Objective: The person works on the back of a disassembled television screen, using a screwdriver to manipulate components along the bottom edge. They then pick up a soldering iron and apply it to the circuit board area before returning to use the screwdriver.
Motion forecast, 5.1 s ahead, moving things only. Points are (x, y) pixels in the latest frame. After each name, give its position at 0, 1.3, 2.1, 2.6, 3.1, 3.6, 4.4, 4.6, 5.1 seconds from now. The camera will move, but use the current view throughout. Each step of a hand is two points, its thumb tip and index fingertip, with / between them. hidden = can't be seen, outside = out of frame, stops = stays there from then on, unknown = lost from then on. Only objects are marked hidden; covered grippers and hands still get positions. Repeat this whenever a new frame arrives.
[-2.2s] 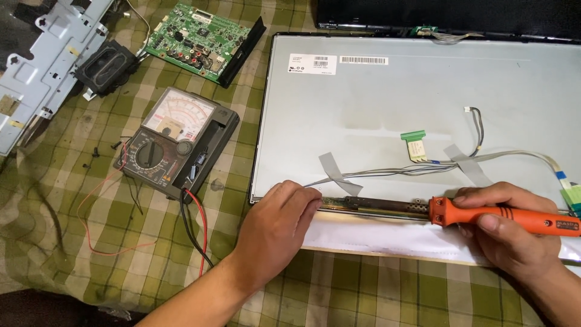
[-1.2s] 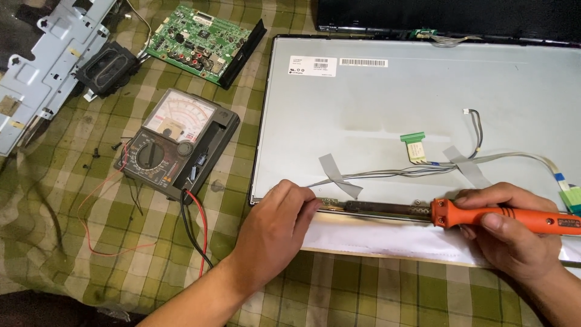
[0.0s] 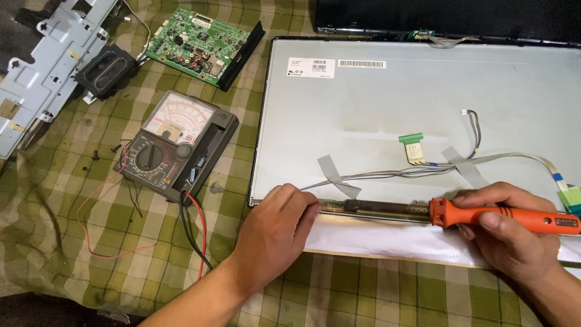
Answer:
orange-handled soldering iron: (446, 213) outside (450, 216) stops
right hand: (486, 218)/(464, 202) outside (482, 220)/(465, 210) (484, 222)/(465, 208) (482, 225)/(459, 210) (480, 224)/(462, 209) stops

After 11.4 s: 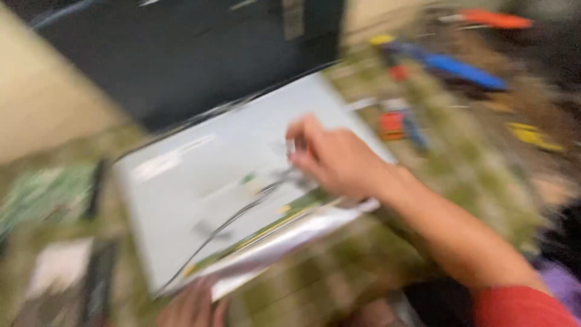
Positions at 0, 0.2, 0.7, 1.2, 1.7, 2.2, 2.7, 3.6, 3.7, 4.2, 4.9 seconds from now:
black screwdriver with orange cap: (300, 145) (236, 208) (226, 205) (230, 210) (244, 206) stops
left hand: (216, 306)/(209, 284) (180, 293)/(174, 280) (167, 286)/(156, 208) (185, 283)/(154, 206) stops
right hand: (296, 154)/(294, 147) (201, 248)/(201, 248) (191, 242)/(188, 240) (194, 244)/(194, 246) (205, 244)/(202, 248) stops

